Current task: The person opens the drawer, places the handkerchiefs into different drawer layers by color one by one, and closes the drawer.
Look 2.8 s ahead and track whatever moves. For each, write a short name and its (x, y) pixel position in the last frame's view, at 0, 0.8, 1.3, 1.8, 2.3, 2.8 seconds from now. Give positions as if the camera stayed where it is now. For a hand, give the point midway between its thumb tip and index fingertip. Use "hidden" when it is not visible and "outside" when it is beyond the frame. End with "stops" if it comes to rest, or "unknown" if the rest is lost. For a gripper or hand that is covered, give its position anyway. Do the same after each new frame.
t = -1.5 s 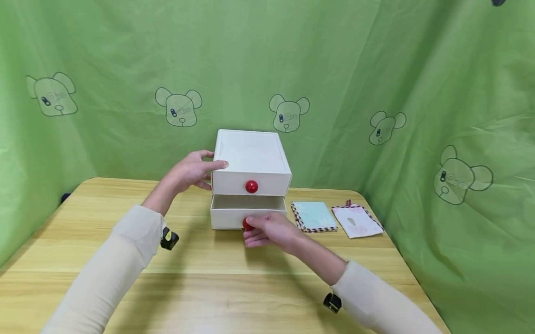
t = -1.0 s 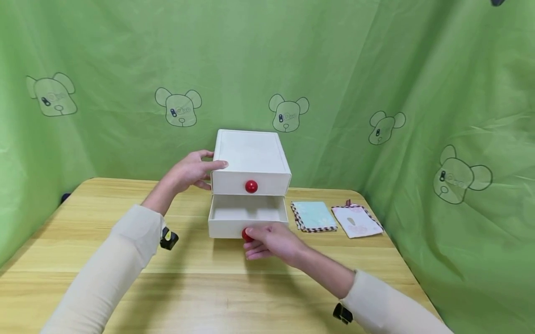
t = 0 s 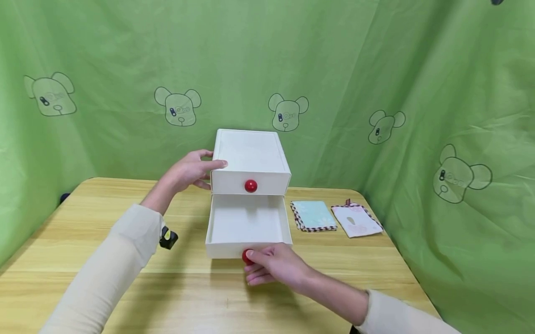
right hand: (258, 256) (261, 261) (278, 253) (302, 203) (331, 176) (352, 180)

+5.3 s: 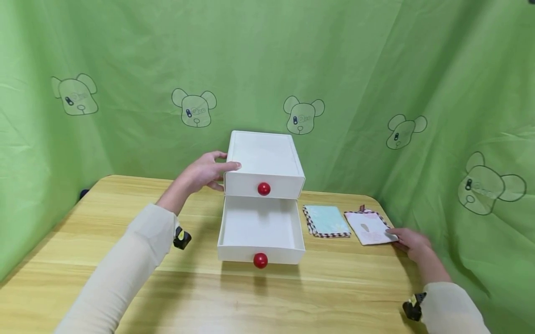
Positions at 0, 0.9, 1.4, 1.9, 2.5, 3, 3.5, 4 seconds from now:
pink handkerchief with checkered trim: (369, 227) (370, 228) (370, 228) (371, 225) (372, 221) (372, 211) (359, 202) (342, 201)

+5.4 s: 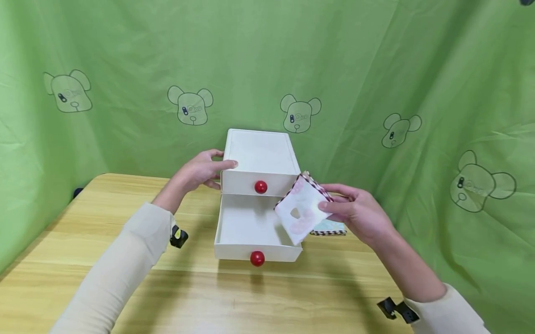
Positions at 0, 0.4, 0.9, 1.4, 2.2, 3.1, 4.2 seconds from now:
pink handkerchief with checkered trim: (302, 209) (285, 212) (277, 211) (273, 214) (270, 222) (265, 221) (260, 223)
right hand: (328, 198) (313, 200) (305, 201) (295, 209) (295, 213) stops

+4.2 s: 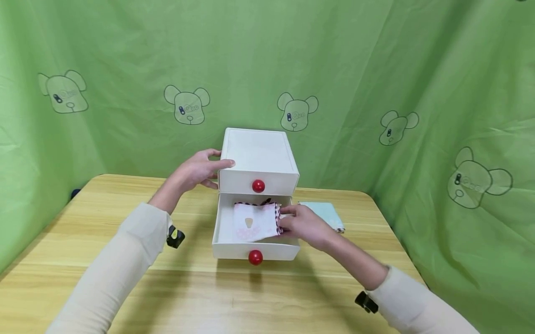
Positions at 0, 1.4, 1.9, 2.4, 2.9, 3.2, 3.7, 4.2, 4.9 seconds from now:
white drawer with red knob: (256, 247) (256, 247) (256, 247) (255, 247) (256, 242) (256, 236) (256, 228) (256, 219) (256, 207)
right hand: (291, 216) (277, 223) (272, 253) (267, 259) (263, 250) (263, 243) (264, 234) (265, 223) (265, 208)

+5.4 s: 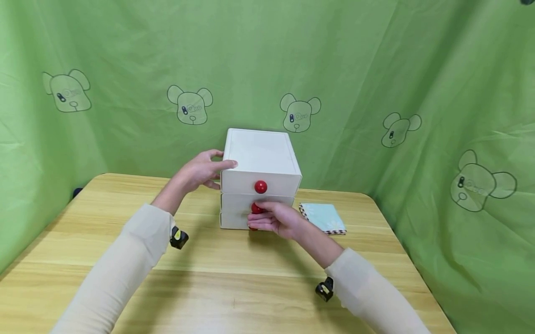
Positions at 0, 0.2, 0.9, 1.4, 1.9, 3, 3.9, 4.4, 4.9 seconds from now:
white drawer with red knob: (245, 222) (245, 222) (245, 222) (254, 221) (254, 222) (253, 235) (254, 242) (253, 242) (254, 250)
right hand: (268, 206) (268, 206) (272, 225) (266, 222) (264, 223) (263, 239) (264, 247) (263, 248) (263, 255)

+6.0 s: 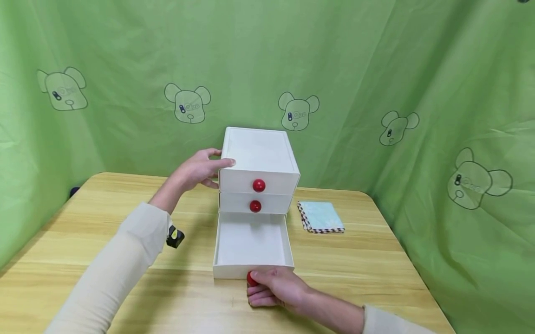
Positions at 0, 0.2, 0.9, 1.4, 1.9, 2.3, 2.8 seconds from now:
right hand: (262, 276) (263, 278) (278, 268) (297, 220) (322, 189) (336, 182) (344, 191)

